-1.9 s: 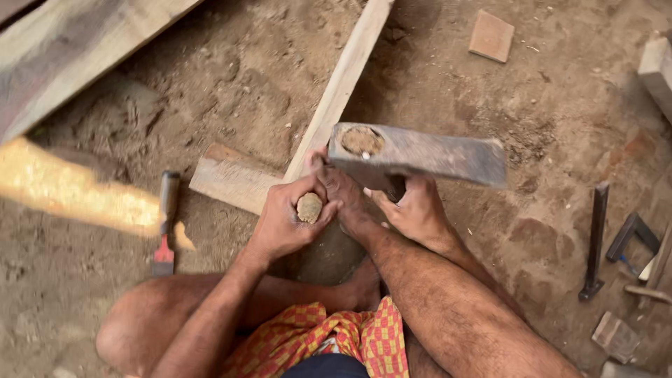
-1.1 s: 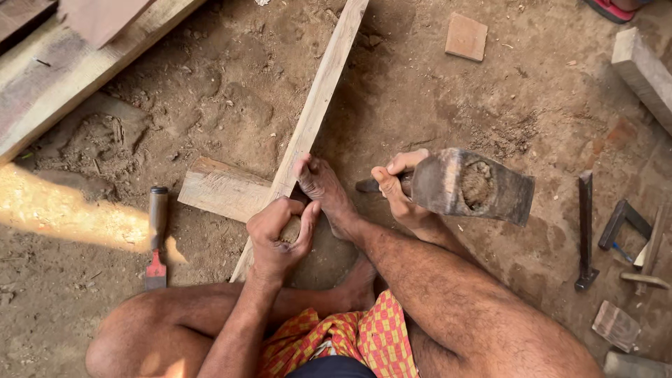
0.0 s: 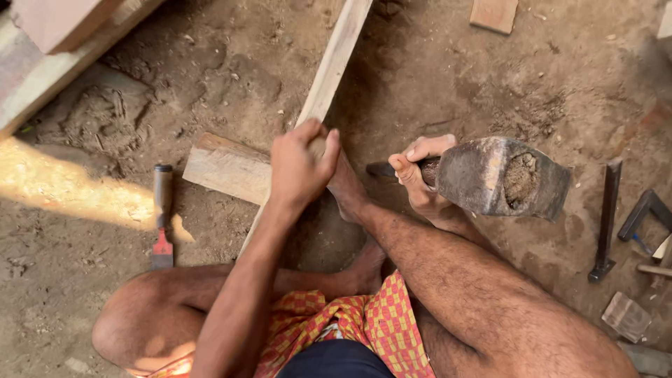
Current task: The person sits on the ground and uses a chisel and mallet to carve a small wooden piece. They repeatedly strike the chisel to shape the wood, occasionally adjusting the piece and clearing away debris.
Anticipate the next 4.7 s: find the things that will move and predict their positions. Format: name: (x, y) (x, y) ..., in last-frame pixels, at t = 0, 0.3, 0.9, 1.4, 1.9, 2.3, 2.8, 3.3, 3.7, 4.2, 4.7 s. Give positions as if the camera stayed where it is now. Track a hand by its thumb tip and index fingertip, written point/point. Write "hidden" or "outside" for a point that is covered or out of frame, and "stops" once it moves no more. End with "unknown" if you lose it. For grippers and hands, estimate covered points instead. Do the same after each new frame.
wooden-handled chisel: (317, 147) (324, 128) (315, 117) (314, 138) (184, 252) (269, 183) (268, 159) (261, 177) (266, 186) (282, 191) (300, 182)
iron adze hammer with dark handle: (481, 176) (485, 196) (486, 196) (472, 213) (494, 200) (495, 171) (490, 160) (492, 161) (497, 161) (506, 161) (511, 164)
left hand: (330, 139)/(323, 144) (335, 130)/(326, 140) (325, 133)/(318, 140) (325, 135)/(314, 94) (289, 205)/(283, 172) (284, 206)/(275, 184) (297, 158)/(285, 145) (300, 174)/(273, 130) (301, 178)/(294, 170) (324, 197)/(315, 182) (333, 185)/(311, 185)
right hand: (304, 163)/(311, 139) (322, 171)/(307, 150) (309, 179)/(311, 159) (333, 164)/(328, 143) (344, 161)/(341, 144) (409, 164)/(430, 158) (407, 156)/(427, 150) (410, 156)/(430, 149) (416, 156)/(434, 147) (420, 157)/(439, 149) (421, 157)/(439, 149)

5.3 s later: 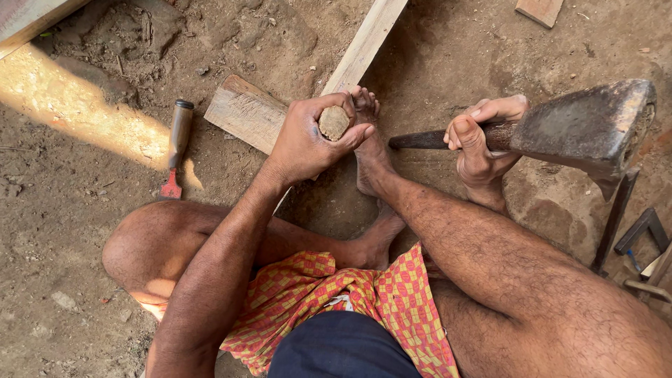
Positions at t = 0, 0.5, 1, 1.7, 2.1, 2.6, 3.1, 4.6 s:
wooden-handled chisel: (333, 123) (330, 115) (331, 122) (320, 123) (322, 136) (323, 123) (326, 145) (357, 188)
iron adze hammer with dark handle: (556, 130) (551, 122) (526, 122) (524, 104) (390, 87) outside (490, 174) (491, 172)
left hand: (369, 132)/(351, 124) (369, 126)/(347, 123) (363, 131)/(345, 121) (354, 137)/(337, 129) (354, 136)/(344, 118) (349, 137)/(336, 135) (350, 163)/(350, 145) (379, 201)/(364, 197)
right hand: (465, 118)/(484, 114) (333, 116)/(336, 101) (340, 117)/(345, 83) (345, 114)/(347, 80) (365, 129)/(360, 93) (353, 108)/(344, 69) (345, 114)/(343, 81) (350, 123)/(348, 98)

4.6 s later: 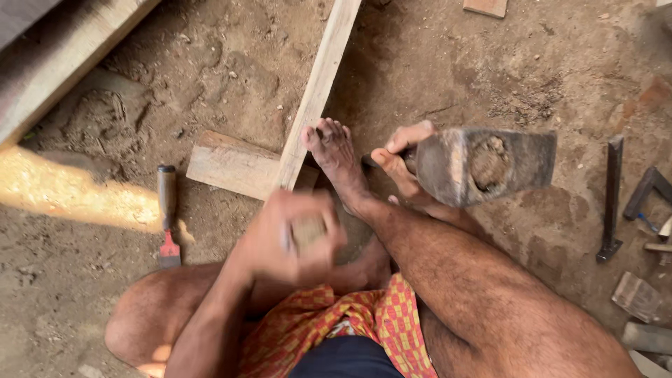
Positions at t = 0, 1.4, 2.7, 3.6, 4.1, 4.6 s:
wooden-handled chisel: (308, 233) (284, 126) (295, 144) (302, 155) (298, 177) (306, 161)
iron adze hammer with dark handle: (472, 165) (508, 137) (507, 147) (546, 106) (446, 132) (365, 119)
left hand: (332, 241)/(316, 241) (331, 137)/(308, 128) (331, 150)/(312, 143) (334, 168)/(310, 165) (338, 177)/(319, 179) (339, 167)/(334, 144)
right hand: (322, 148)/(312, 126) (305, 140)/(311, 129) (317, 156)/(312, 133) (460, 111)/(455, 103) (336, 154)/(331, 123) (356, 165)/(354, 146)

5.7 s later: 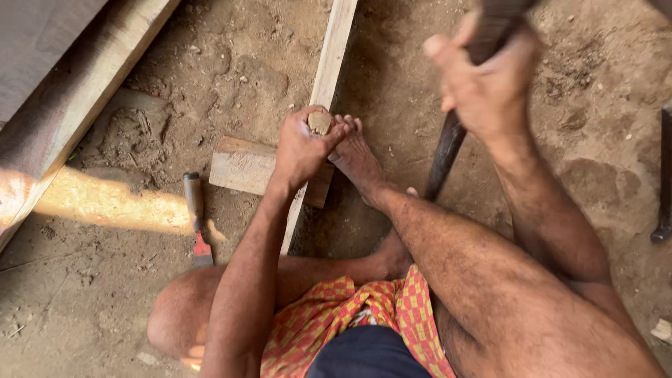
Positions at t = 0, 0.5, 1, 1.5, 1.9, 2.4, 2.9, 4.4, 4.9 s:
wooden-handled chisel: (319, 123) (314, 132) (310, 100) (321, 102) (311, 113) (240, 218) (299, 155) (303, 151) (304, 144)
iron adze hammer with dark handle: (491, 37) (462, 120) (469, 138) (507, 130) (488, 128) (377, 164) (464, 159) (512, 137) (525, 114)
left hand: (339, 133)/(333, 135) (337, 131)/(331, 110) (325, 94)/(322, 122) (330, 84)/(324, 110) (336, 122)/(320, 127) (273, 172)/(278, 190) (299, 163)/(304, 141) (296, 155)/(288, 155) (294, 149)/(293, 137)
right hand: (410, 66)/(424, 85) (385, 141)/(390, 126) (322, 148)/(324, 133) (328, 149)/(313, 131) (335, 156)/(307, 135) (332, 150)/(325, 136) (328, 144)/(308, 134) (344, 165)/(310, 128) (340, 151)/(304, 127)

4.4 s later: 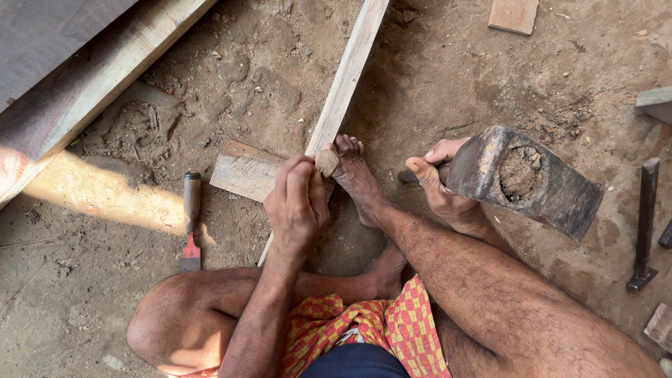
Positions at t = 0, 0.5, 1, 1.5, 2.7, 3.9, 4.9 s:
wooden-handled chisel: (324, 164) (325, 158) (335, 148) (337, 145) (342, 138) (331, 141) (331, 155)
iron adze hammer with dark handle: (504, 178) (520, 159) (556, 134) (571, 121) (591, 105) (558, 118) (553, 126)
left hand: (317, 166)/(310, 165) (316, 160)/(314, 150) (318, 141)/(346, 146) (334, 156)/(339, 128) (319, 142)/(342, 124) (280, 110)/(299, 117) (360, 167)/(344, 155)
right hand: (345, 185)/(321, 145) (346, 171)/(318, 143) (331, 157)/(329, 145) (331, 157)/(337, 135) (340, 146)/(342, 137) (328, 150)/(328, 141) (339, 153)/(347, 128)

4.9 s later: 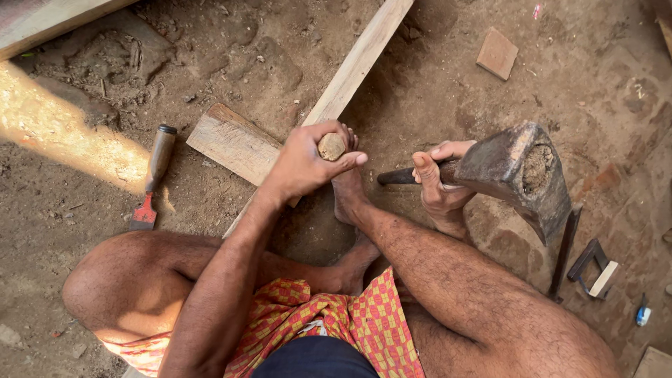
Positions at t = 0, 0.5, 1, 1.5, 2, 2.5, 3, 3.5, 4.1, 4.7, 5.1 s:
wooden-handled chisel: (332, 147) (324, 174) (248, 152) (246, 167) (251, 99) (281, 146) (293, 142) (321, 161) (301, 160) (298, 174) (318, 156)
iron adze hammer with dark handle: (502, 172) (492, 196) (491, 171) (500, 175) (500, 149) (499, 158) (505, 157) (508, 155) (382, 139) (391, 158) (450, 135)
left hand: (358, 165)/(342, 151) (359, 185)/(344, 189) (283, 139)/(266, 116) (285, 188)/(280, 158) (283, 109)/(268, 103) (323, 150)/(304, 151) (334, 150)/(312, 150) (354, 170)/(328, 155) (334, 159)/(331, 133) (338, 165)/(332, 144) (343, 165)/(331, 154)
right hand: (322, 152)/(333, 132) (312, 161)/(326, 123) (328, 134)/(335, 122) (331, 132)/(335, 120) (336, 128)/(334, 118) (338, 129)/(344, 113) (424, 151)/(443, 147) (425, 148)/(444, 142) (365, 181)/(375, 152) (370, 178)/(372, 154) (408, 160)/(409, 143)

